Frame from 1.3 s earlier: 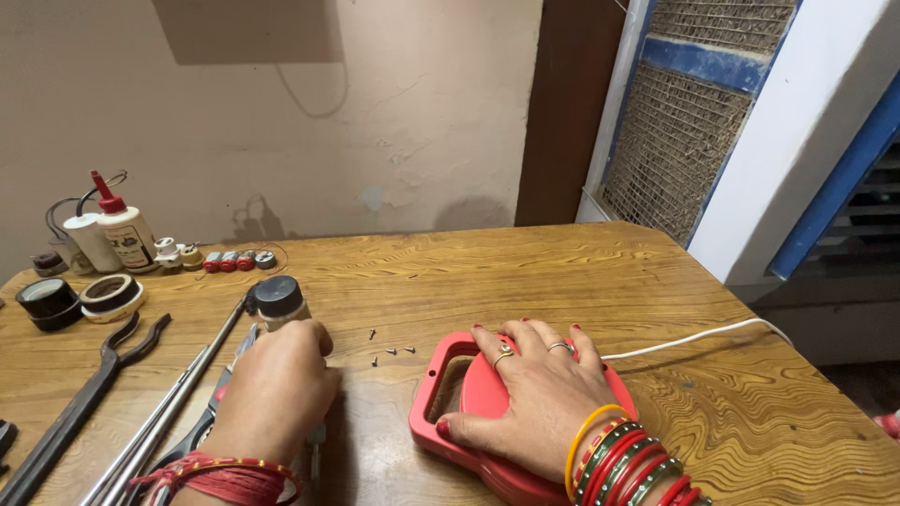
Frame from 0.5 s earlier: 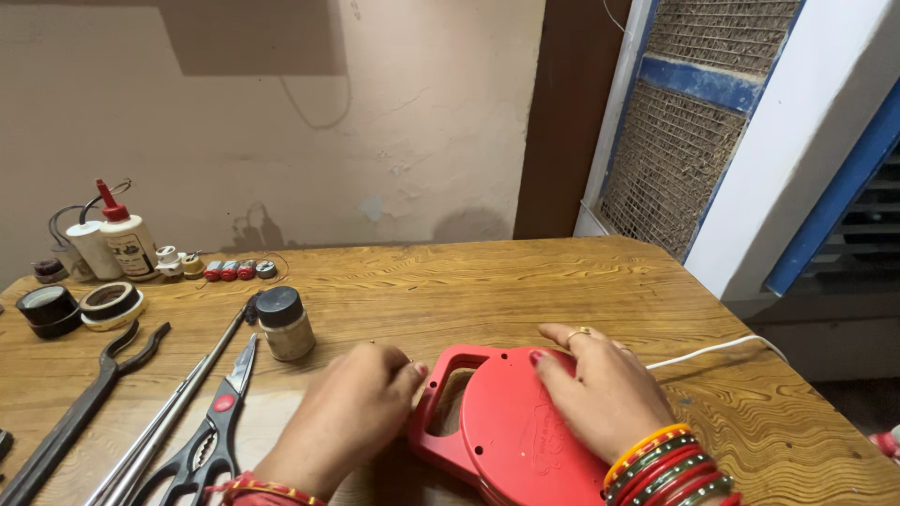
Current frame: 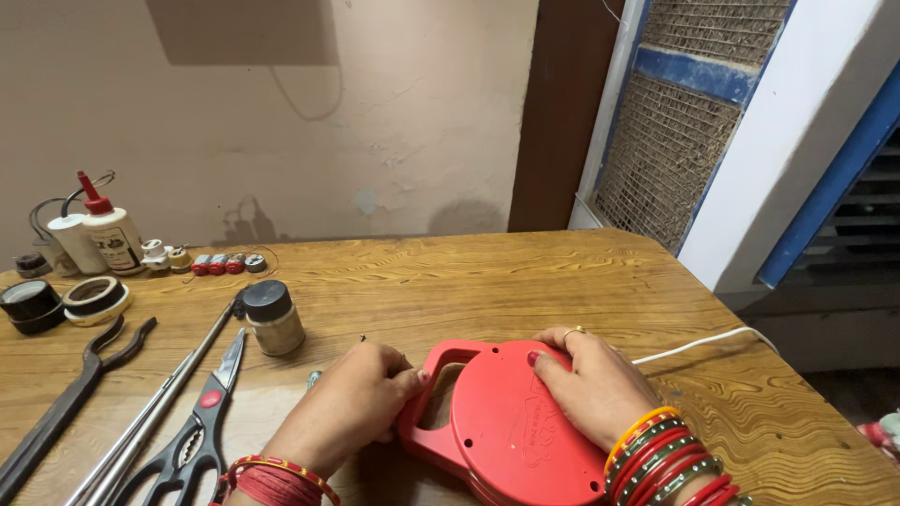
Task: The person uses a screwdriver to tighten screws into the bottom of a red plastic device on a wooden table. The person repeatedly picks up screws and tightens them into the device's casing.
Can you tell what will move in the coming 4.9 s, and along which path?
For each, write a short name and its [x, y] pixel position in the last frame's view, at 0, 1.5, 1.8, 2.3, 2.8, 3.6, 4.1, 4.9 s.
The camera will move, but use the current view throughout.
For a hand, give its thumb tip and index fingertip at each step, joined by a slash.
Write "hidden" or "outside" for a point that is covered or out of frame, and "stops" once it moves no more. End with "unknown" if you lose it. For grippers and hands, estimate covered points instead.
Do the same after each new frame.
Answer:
left hand: [425, 372]/[410, 396] [484, 391]/[470, 378] [494, 425]/[468, 376] [489, 429]/[464, 374] [484, 426]/[464, 370] [487, 410]/[466, 368] [342, 340]/[333, 338] [363, 356]/[359, 358]
right hand: [535, 356]/[544, 346] [549, 368]/[545, 341] [545, 366]/[547, 341] [536, 378]/[535, 345] [504, 502]/[540, 319] [511, 501]/[542, 328] [519, 500]/[530, 347] [521, 501]/[533, 350]

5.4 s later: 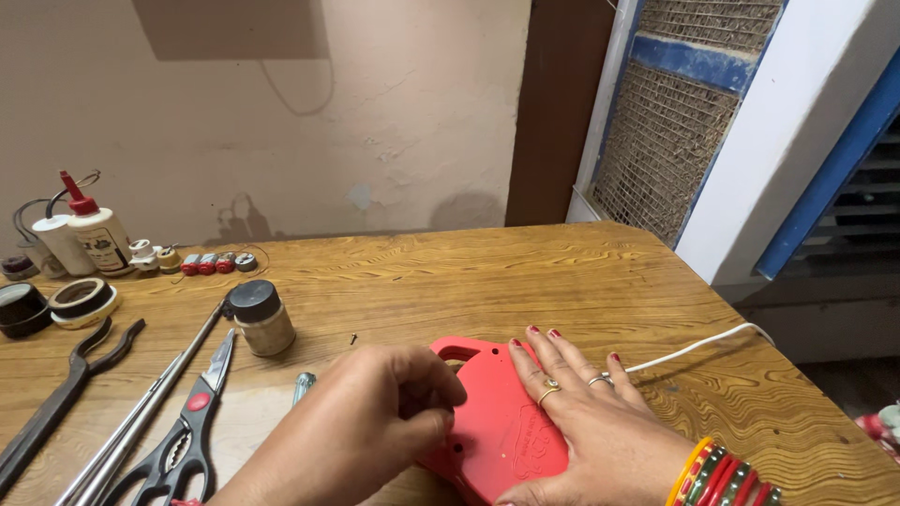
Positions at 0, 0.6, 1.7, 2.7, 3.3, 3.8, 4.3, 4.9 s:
red plastic extension cord reel: [503, 422] [502, 426] [472, 364] [522, 434] [539, 436] stops
small metal screw: hidden [456, 452] hidden hidden [493, 449] [492, 453] [491, 457] hidden
left hand: [439, 423]/[446, 408] [439, 450]/[453, 432] [416, 336]/[413, 330] [468, 439]/[457, 426] [479, 451]/[477, 434] [477, 461]/[482, 441] [475, 455]/[487, 444] [480, 435]/[484, 430]
right hand: outside/[524, 349] outside/[521, 349] [465, 425]/[497, 296] outside/[549, 355] outside/[563, 354] stops

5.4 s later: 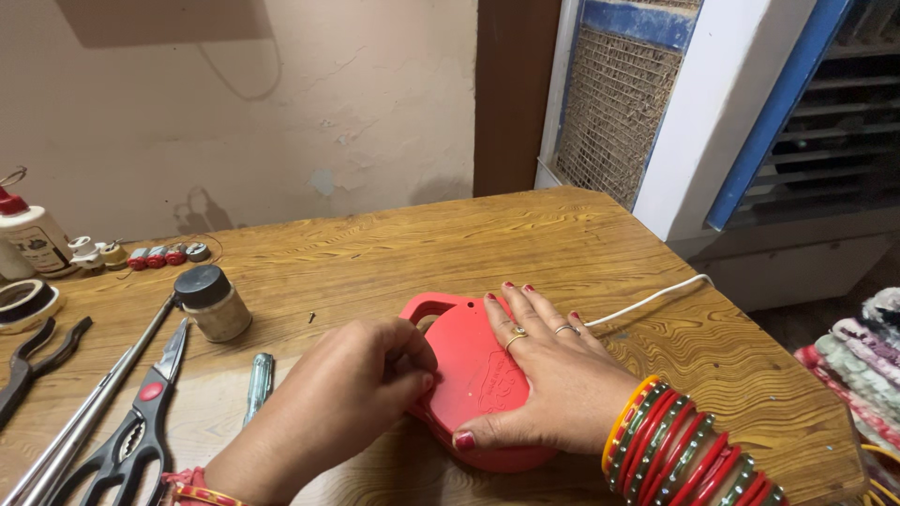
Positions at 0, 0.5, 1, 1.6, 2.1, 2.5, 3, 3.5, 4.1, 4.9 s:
clear blue-handled screwdriver: [259, 391] [259, 391] [253, 409] [318, 291] [360, 308] [371, 309] [373, 318] [376, 319] [366, 329] [367, 315]
left hand: [423, 384]/[417, 373] [303, 331]/[288, 335] [257, 380]/[231, 350] [342, 266]/[314, 204] [389, 292]/[366, 224] [401, 303]/[382, 236] [425, 289]/[399, 245] [401, 284]/[385, 235] [399, 278]/[379, 228] [435, 296]/[409, 256]

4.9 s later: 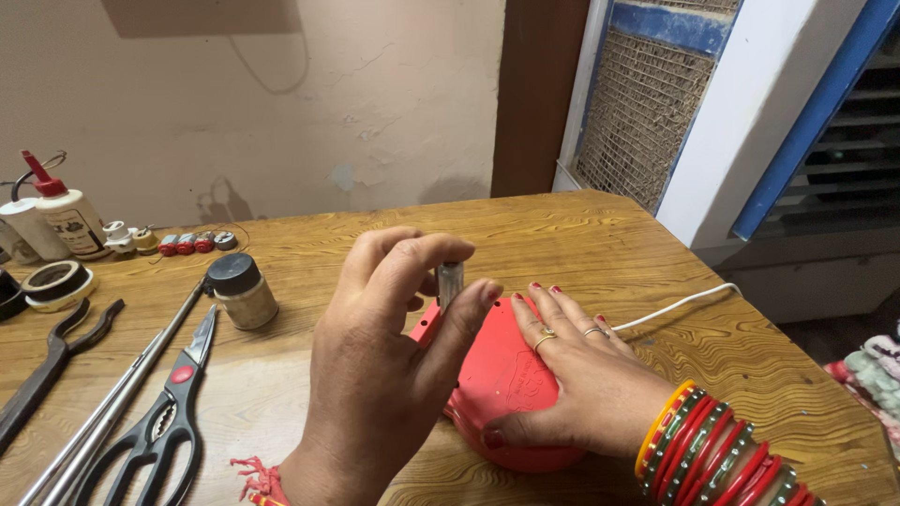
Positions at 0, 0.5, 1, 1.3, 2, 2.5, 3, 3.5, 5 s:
clear blue-handled screwdriver: [450, 302] [453, 325] [447, 319] [452, 300] [456, 311] [453, 317] [330, 260] [368, 289] [441, 315]
left hand: [485, 290]/[461, 250] [467, 279]/[459, 243] [434, 271]/[439, 223] [481, 283]/[462, 240] [450, 285]/[452, 225] [455, 271]/[453, 231] [293, 204]/[256, 161] [348, 237]/[330, 208] [440, 275]/[433, 233]

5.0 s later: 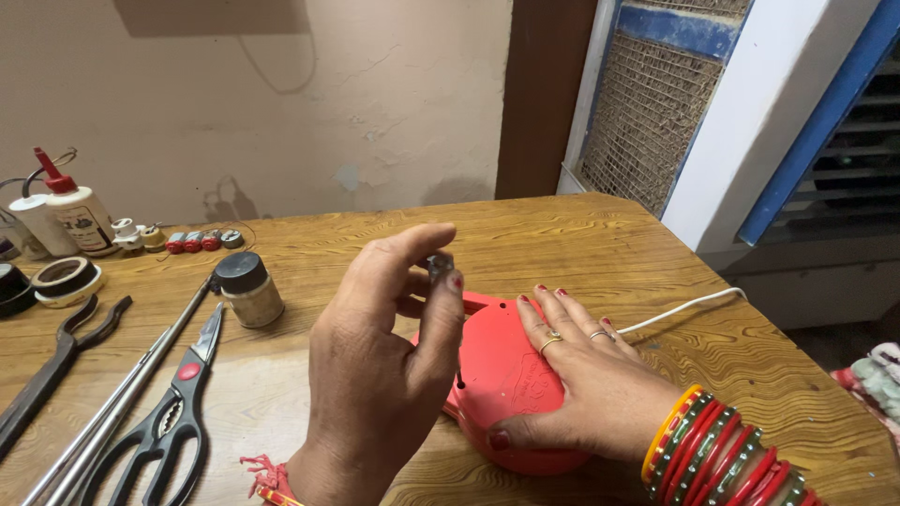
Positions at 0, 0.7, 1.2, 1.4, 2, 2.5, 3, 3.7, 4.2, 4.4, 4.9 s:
clear blue-handled screwdriver: [450, 316] [449, 297] [449, 300] [453, 326] [456, 321] [458, 311] [453, 299] [454, 293] [451, 293] [455, 297] [455, 302]
left hand: [450, 276]/[443, 235] [465, 283]/[460, 252] [469, 285]/[461, 248] [472, 288]/[460, 249] [452, 273]/[452, 238] [460, 285]/[452, 227] [462, 283]/[449, 237] [455, 277]/[450, 228] [450, 274]/[444, 226] [482, 280]/[455, 236] [486, 281]/[456, 242]

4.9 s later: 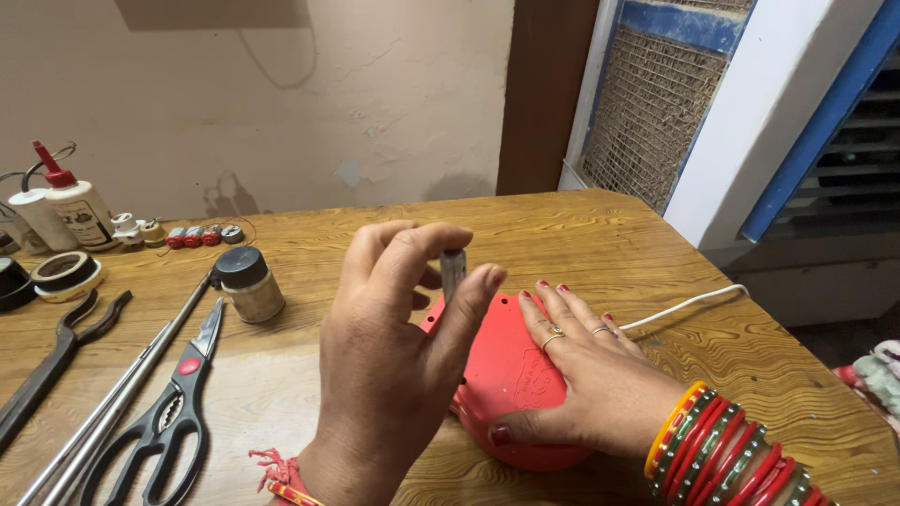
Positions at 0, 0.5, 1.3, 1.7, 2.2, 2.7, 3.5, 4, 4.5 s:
clear blue-handled screwdriver: [456, 295] [460, 289] [449, 295] [453, 291] [450, 294] [449, 307] [449, 294] [443, 309] [447, 319]
left hand: [488, 274]/[457, 234] [481, 271]/[458, 236] [452, 264]/[440, 225] [465, 271]/[456, 230] [460, 267]/[436, 221] [454, 260]/[442, 225] [472, 264]/[450, 237] [467, 267]/[446, 237] [448, 256]/[447, 231]

